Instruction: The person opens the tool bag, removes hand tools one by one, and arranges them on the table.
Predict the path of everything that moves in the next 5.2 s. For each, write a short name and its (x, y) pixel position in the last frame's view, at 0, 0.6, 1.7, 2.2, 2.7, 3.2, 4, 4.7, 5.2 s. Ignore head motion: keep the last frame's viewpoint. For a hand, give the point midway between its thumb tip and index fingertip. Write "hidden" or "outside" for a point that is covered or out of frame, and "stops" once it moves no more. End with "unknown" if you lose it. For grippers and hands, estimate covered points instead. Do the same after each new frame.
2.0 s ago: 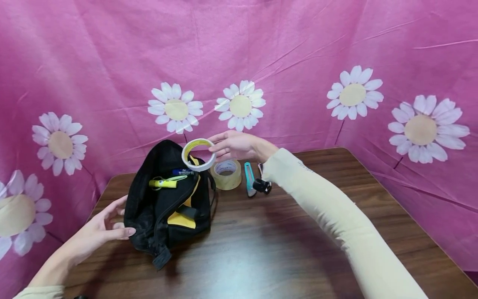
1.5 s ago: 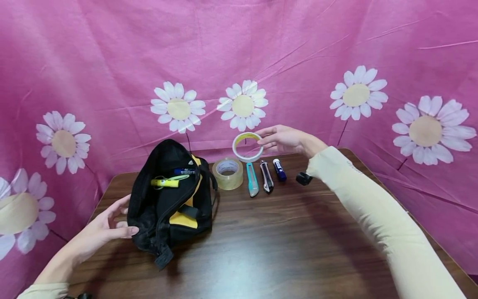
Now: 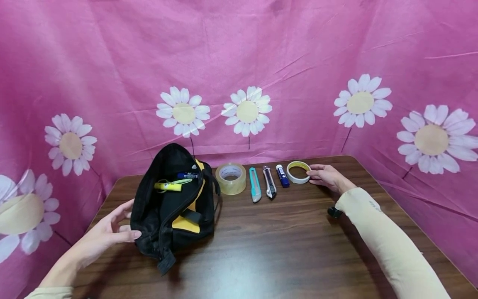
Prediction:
right hand: (315, 171) (315, 171) (286, 137) (220, 131) (160, 146) (158, 161) (179, 177) (185, 177) (184, 182)

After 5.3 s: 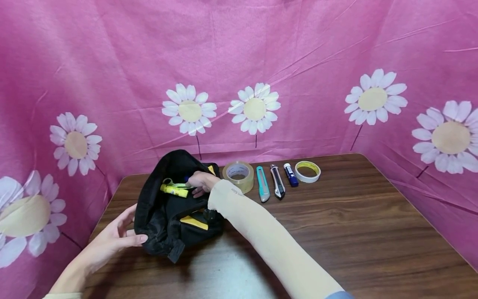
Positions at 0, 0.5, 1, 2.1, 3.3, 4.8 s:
light green scissors: (179, 184) (178, 191) (177, 188) (191, 172) (323, 156) (328, 165)
left hand: (146, 222) (146, 222) (146, 223) (150, 223) (152, 226) (155, 228)
right hand: (189, 186) (181, 195) (179, 192) (206, 179) (336, 167) (344, 173)

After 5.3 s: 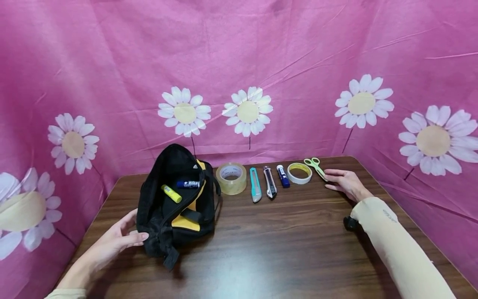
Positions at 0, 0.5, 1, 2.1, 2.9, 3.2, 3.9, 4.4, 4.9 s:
yellow glue stick: (171, 194) (171, 194) (171, 194) (169, 191) (169, 193) (168, 191) (193, 152) (256, 132) (312, 132)
right hand: (333, 175) (324, 159) (250, 126) (172, 196) (174, 198) (169, 192) (201, 151) (266, 132) (324, 139)

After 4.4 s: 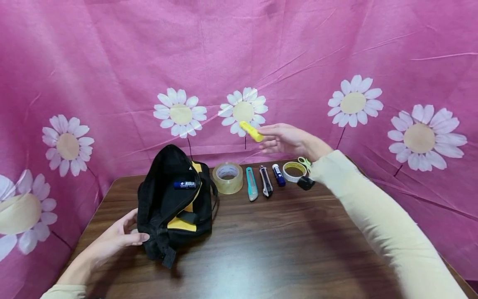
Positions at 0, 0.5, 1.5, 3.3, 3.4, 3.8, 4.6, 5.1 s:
yellow glue stick: (252, 131) (307, 131) (323, 170) stops
right hand: (262, 132) (318, 138) (333, 177) (339, 162) (337, 158) (267, 131) (164, 172) (177, 179)

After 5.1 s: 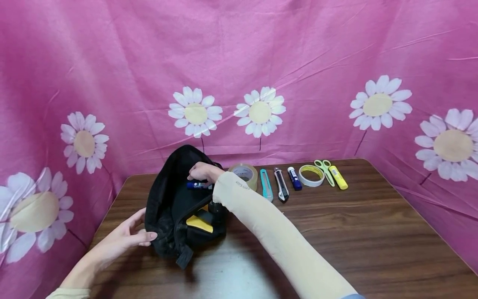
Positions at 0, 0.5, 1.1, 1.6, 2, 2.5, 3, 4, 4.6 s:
blue glue stick with white end: (199, 185) (198, 190) (193, 198) (186, 200) (180, 191) (212, 173) (256, 159) (350, 168) (352, 179)
right hand: (191, 180) (198, 189) (195, 200) (183, 203) (177, 192) (208, 170) (255, 157) (355, 166) (359, 176)

